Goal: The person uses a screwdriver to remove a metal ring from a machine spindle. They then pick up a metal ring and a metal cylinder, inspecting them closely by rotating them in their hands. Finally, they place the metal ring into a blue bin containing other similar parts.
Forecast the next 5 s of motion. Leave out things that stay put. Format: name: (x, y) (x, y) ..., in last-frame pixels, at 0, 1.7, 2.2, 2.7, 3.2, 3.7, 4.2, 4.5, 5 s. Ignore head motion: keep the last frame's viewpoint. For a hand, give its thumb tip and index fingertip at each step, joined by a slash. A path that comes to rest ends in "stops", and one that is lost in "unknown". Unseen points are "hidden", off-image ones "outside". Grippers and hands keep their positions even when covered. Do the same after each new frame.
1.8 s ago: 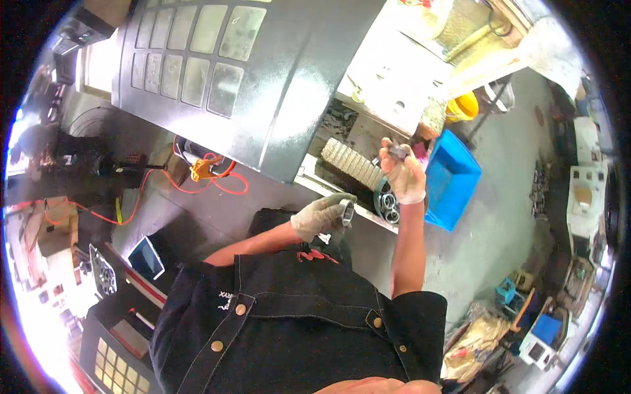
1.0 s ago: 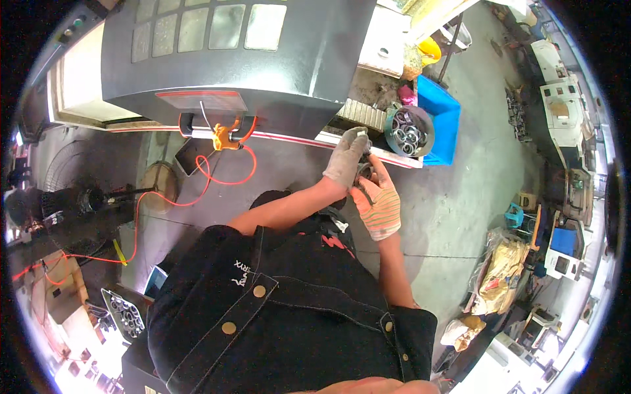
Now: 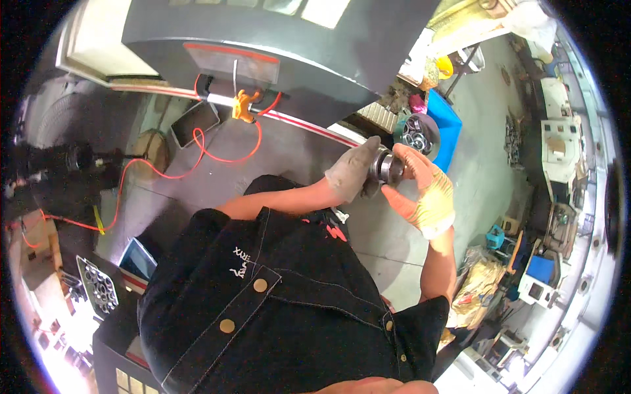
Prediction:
silver machined metal ring: (381, 164) (359, 179) (361, 172) (340, 152) (361, 179) (359, 184) stops
dark thick steel ring: (393, 168) (364, 182) (373, 174) (379, 187) (367, 179) (363, 183) stops
left hand: (374, 136)/(386, 168) (358, 178)/(359, 156) (365, 183)/(369, 149) (338, 137)/(354, 147) (364, 168)/(373, 158) (364, 181)/(374, 163) (364, 178)/(378, 164) (357, 185)/(370, 161) (353, 169)/(369, 158)
right hand: (388, 189)/(400, 145) (361, 205)/(366, 159) (363, 204)/(379, 153) (365, 202)/(378, 161) (365, 200)/(372, 152) (362, 206)/(367, 157) (360, 207)/(366, 160) (357, 208)/(364, 158) (353, 208)/(363, 157)

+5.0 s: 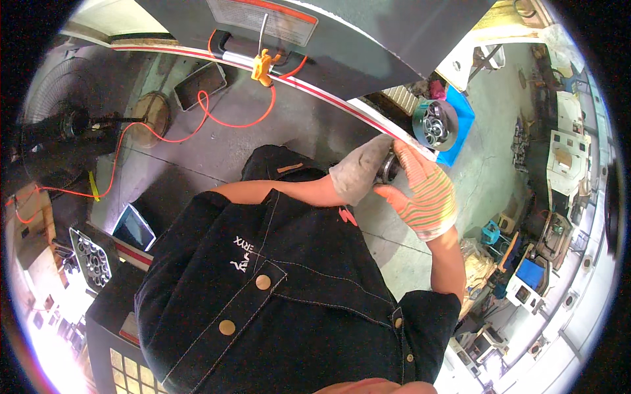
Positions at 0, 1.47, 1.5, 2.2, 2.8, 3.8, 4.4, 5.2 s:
silver machined metal ring: (384, 165) (380, 165) (380, 168) (358, 145) (386, 145) (360, 165) (381, 164) (388, 161)
dark thick steel ring: (391, 167) (387, 168) (386, 170) (432, 179) (399, 163) hidden (390, 162) (397, 160)
left hand: (386, 150)/(402, 141) (388, 144)/(398, 150) (388, 145)/(399, 154) (355, 119)/(366, 131) (387, 137)/(390, 128) (357, 158)/(359, 148) (371, 168)/(382, 152) (390, 168)/(388, 147)
right hand: (381, 192)/(401, 140) (372, 178)/(392, 139) (371, 179)/(392, 141) (447, 179)/(434, 154) (387, 163)/(397, 148) (372, 157)/(370, 159) (410, 147)/(387, 143) (405, 156)/(397, 137)

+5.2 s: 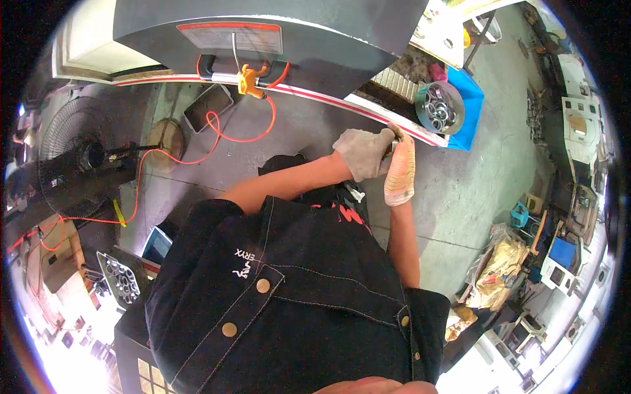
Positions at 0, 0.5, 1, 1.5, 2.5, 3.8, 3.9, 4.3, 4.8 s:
silver machined metal ring: (387, 151) (373, 175) (368, 166) (366, 161) (374, 161) (370, 159) (370, 160) (366, 161) (365, 159)
dark thick steel ring: (395, 147) (395, 162) (388, 160) (414, 146) (381, 162) (375, 158) (374, 159) (371, 160) (367, 159)
left hand: (390, 157)/(386, 136) (393, 159)/(395, 148) (388, 149)/(389, 167) (370, 146)/(389, 147) (376, 138)/(385, 149) (368, 136)/(378, 144) (370, 142)/(376, 139) (369, 150)/(374, 143) (364, 137)/(372, 141)
right hand: (401, 141)/(392, 124) (388, 164)/(395, 133) (384, 173)/(394, 140) (426, 156)/(419, 131) (376, 184)/(388, 137) (371, 179)/(380, 132) (371, 179)/(380, 131) (367, 181)/(376, 131) (361, 179)/(371, 130)

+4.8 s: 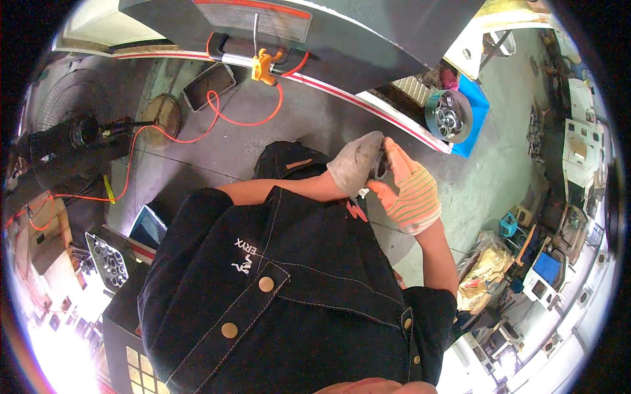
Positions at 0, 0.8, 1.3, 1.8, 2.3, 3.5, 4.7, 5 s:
silver machined metal ring: (377, 164) (380, 166) (384, 167) (382, 152) (377, 152) (388, 168) stops
dark thick steel ring: (383, 166) (388, 169) (393, 173) (389, 156) (417, 149) (398, 173) (393, 167) (391, 168)
left hand: (379, 143)/(386, 147) (391, 148)/(393, 152) (393, 160)/(400, 145) (383, 143)/(392, 143) (377, 149)/(388, 149) (388, 134)/(408, 150) (389, 184)/(391, 134) (390, 175)/(392, 139)
right hand: (373, 185)/(391, 138) (379, 181)/(396, 145) (370, 172)/(397, 145) (368, 156)/(391, 133) (406, 150)/(415, 127) (383, 195)/(406, 147) (375, 190)/(397, 140) (374, 192)/(397, 142)

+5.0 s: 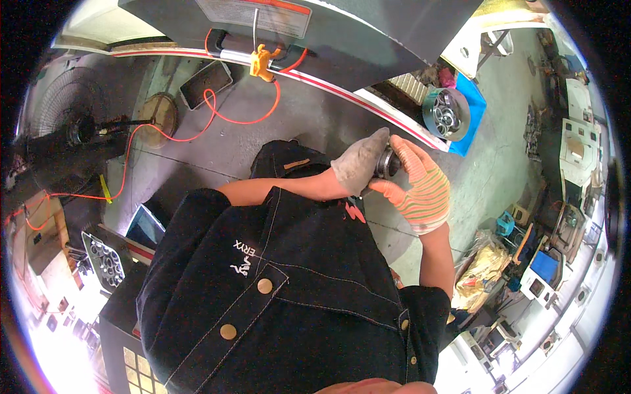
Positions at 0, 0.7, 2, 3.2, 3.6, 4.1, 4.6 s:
silver machined metal ring: (383, 163) (379, 163) (391, 160) (360, 183) (372, 163) (381, 165) (415, 149)
dark thick steel ring: (390, 164) (388, 165) (392, 172) (364, 188) (377, 164) (385, 164) (416, 148)
left hand: (389, 171)/(391, 135) (386, 156)/(391, 142) (388, 174)/(388, 149) (362, 196)/(361, 177) (376, 182)/(376, 148) (381, 173)/(390, 147) (424, 149)/(407, 137)
right hand: (373, 189)/(396, 138) (369, 188)/(392, 136) (402, 174)/(399, 161) (368, 194)/(370, 183) (386, 163)/(377, 149) (399, 153)/(377, 144) (427, 144)/(409, 131)

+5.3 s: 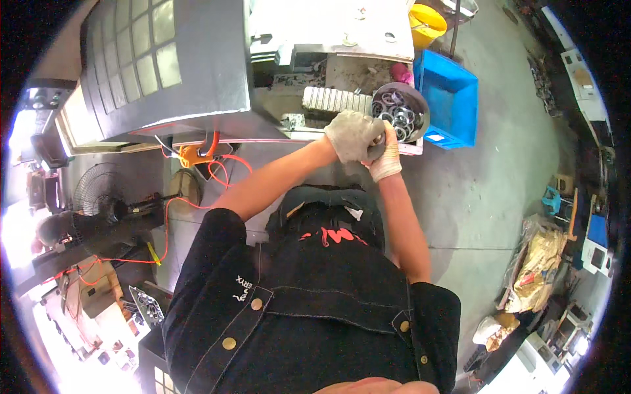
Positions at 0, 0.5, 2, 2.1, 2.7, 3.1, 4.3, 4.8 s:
silver machined metal ring: (378, 140) (411, 119) (390, 94) (392, 93) (396, 76) (396, 76) (379, 82) (358, 70)
dark thick steel ring: (382, 139) (411, 118) (391, 93) (396, 90) (398, 76) (400, 76) (383, 82) (364, 67)
left hand: (372, 149)/(371, 128) (416, 124)/(407, 115) (397, 96)/(391, 76) (399, 93)/(395, 76) (405, 79)/(394, 68) (404, 78)/(393, 72) (383, 82)/(376, 72) (362, 62)/(364, 66)
right hand: (387, 120)/(370, 120) (421, 112)/(406, 105) (407, 80)/(386, 85) (409, 79)/(390, 83) (410, 71)/(394, 74) (412, 70)/(391, 66) (389, 72)/(377, 83) (370, 59)/(366, 69)

